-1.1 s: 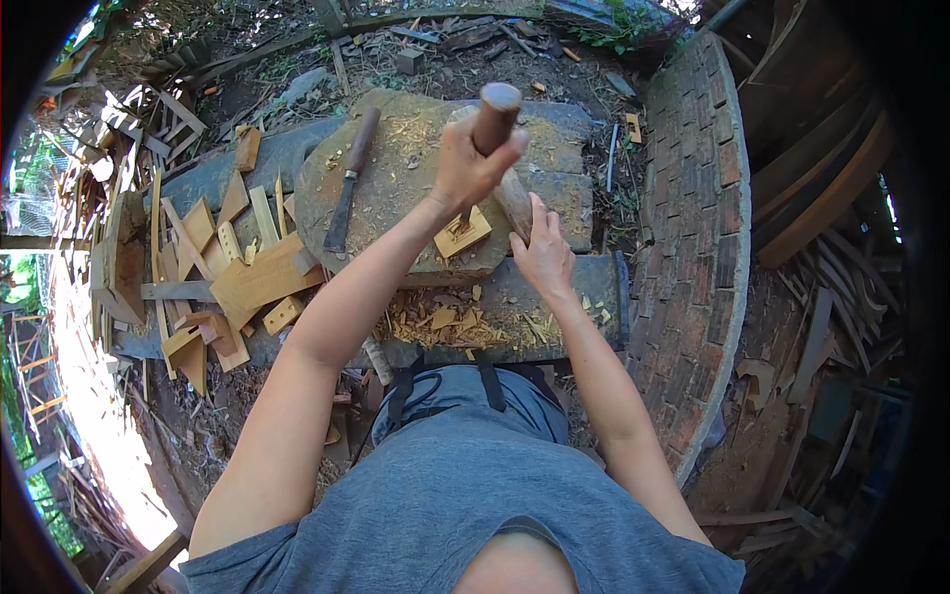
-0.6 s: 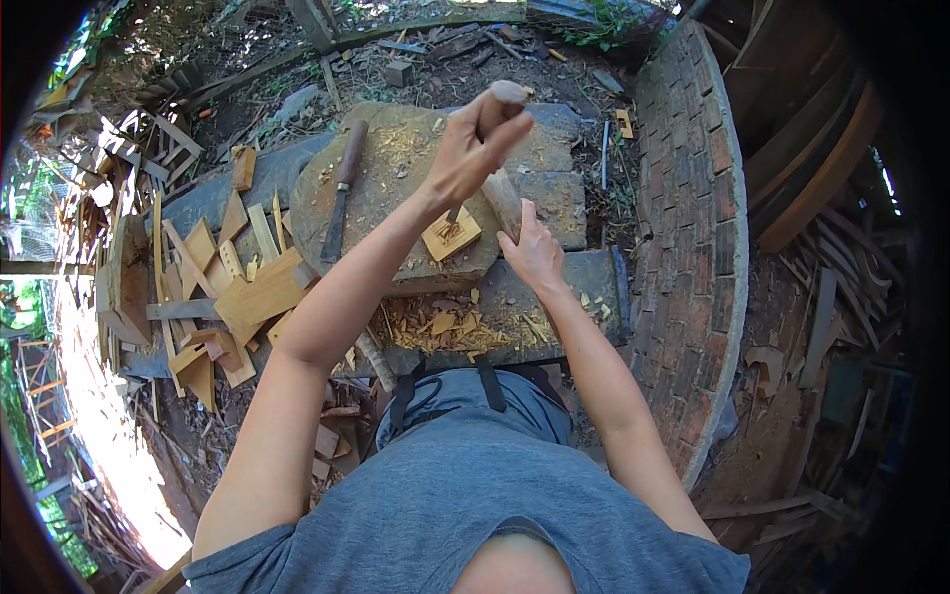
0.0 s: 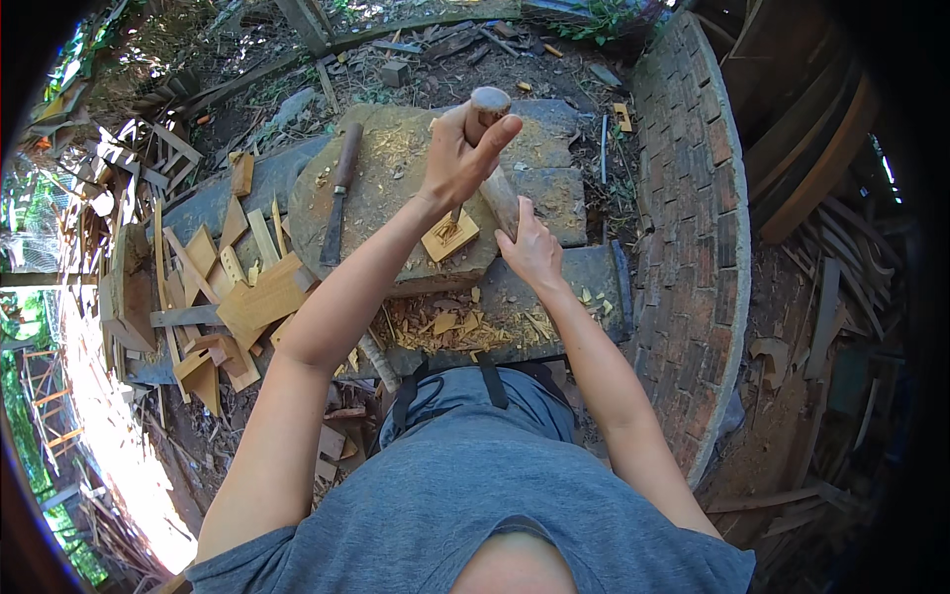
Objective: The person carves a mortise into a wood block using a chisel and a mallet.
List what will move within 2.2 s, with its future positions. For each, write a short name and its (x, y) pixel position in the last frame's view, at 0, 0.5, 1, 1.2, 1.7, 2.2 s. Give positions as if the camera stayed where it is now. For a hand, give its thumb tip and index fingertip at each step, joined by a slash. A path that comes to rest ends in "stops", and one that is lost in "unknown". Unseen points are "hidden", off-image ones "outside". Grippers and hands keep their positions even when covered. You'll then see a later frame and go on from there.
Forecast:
wooden-handled chisel: (471, 151) (475, 152) (469, 148) (483, 152) (494, 154) (496, 157)
wooden club mallet: (502, 200) (557, 171) (629, 150) (728, 128) (597, 156) (618, 163)
left hand: (518, 121)/(495, 139) (519, 139)/(506, 129) (511, 134)/(497, 127) (523, 136)/(506, 132) (538, 147)/(528, 124) (534, 147)/(523, 129)
right hand: (500, 234)/(522, 197) (541, 189)/(557, 168) (636, 185)/(635, 147) (663, 159)/(670, 120) (631, 195)/(650, 131) (641, 212)/(651, 176)

